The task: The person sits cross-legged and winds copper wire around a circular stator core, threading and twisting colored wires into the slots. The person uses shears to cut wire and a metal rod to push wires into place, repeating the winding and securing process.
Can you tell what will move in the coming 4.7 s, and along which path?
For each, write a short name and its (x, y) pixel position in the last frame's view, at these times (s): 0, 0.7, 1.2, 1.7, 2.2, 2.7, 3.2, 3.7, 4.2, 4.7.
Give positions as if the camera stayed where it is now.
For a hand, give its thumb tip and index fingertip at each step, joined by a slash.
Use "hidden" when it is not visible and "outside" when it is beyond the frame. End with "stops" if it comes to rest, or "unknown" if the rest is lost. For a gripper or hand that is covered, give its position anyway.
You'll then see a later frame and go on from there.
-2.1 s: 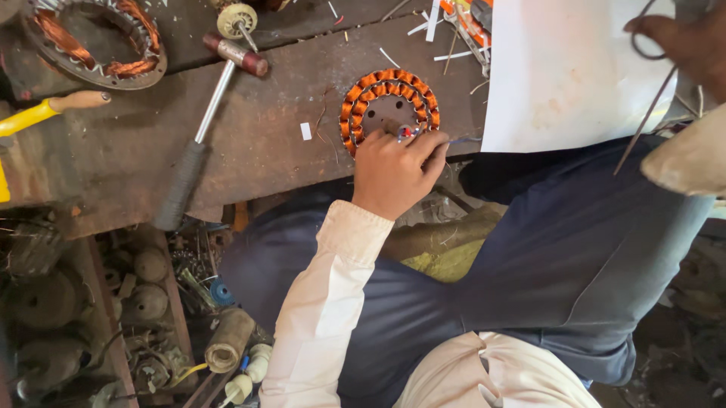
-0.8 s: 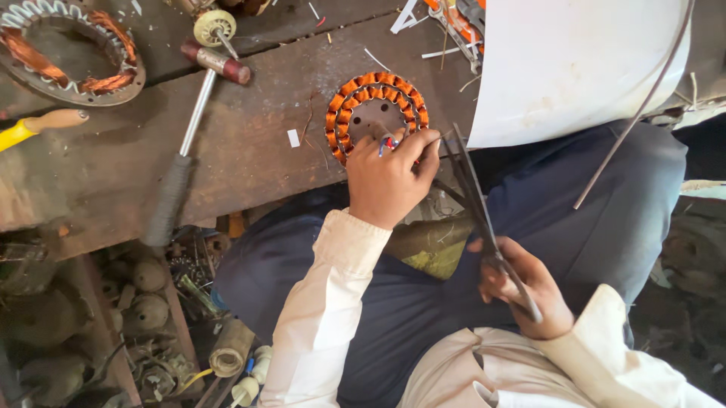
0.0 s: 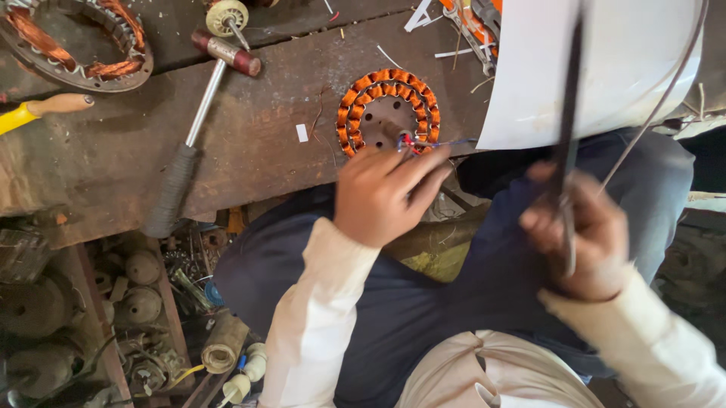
large black metal shears: (566, 153) (546, 24) (511, 60) stops
left hand: (439, 165)/(435, 147) (420, 138)/(413, 115) (414, 142)/(408, 117) (415, 152)/(403, 116) (381, 138)/(381, 105) (381, 140)/(385, 110) (383, 151)/(377, 122) (402, 187)/(403, 163) (390, 183)/(372, 174) (397, 185)/(396, 174)
right hand: (532, 218)/(542, 174) (573, 60)/(585, 21) (412, 148)/(415, 130) (415, 162)/(411, 126) (401, 143)/(407, 134) (411, 154)/(412, 129) (424, 181)/(433, 165) (421, 182)/(419, 169) (436, 158)/(441, 148) (437, 158)/(442, 147)

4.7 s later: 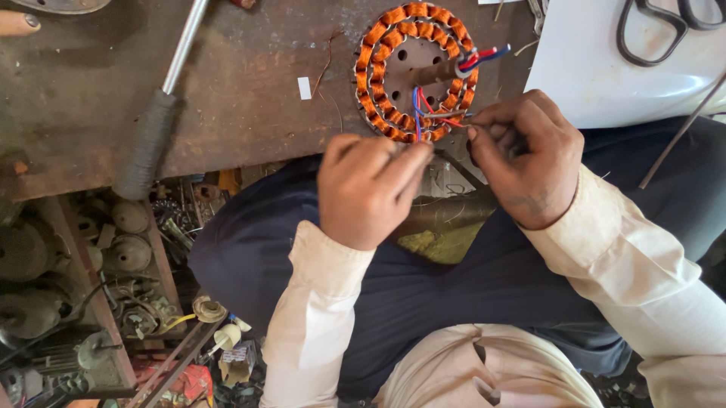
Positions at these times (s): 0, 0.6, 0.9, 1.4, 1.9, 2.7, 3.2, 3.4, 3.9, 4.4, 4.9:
short dark insulating sleeve: hidden hidden hidden hidden hidden hidden (475, 124) (561, 97) (513, 126) (513, 128) (495, 123)
left hand: (425, 161)/(426, 148) (419, 159)/(420, 148) (434, 178)/(426, 159) (422, 159)/(443, 126) (449, 126)/(451, 114) (452, 122)/(454, 116) (444, 138)/(446, 129) (443, 130)/(454, 107) stops
right hand: (475, 130)/(483, 118) (445, 156)/(421, 161) (445, 150)/(429, 156) (451, 157)/(457, 141) (476, 131)/(477, 127) (503, 99)/(491, 137) (482, 125)/(487, 115) (604, 99)/(613, 98) (552, 129)/(558, 130) (549, 129)/(554, 131) (517, 138)/(524, 114)

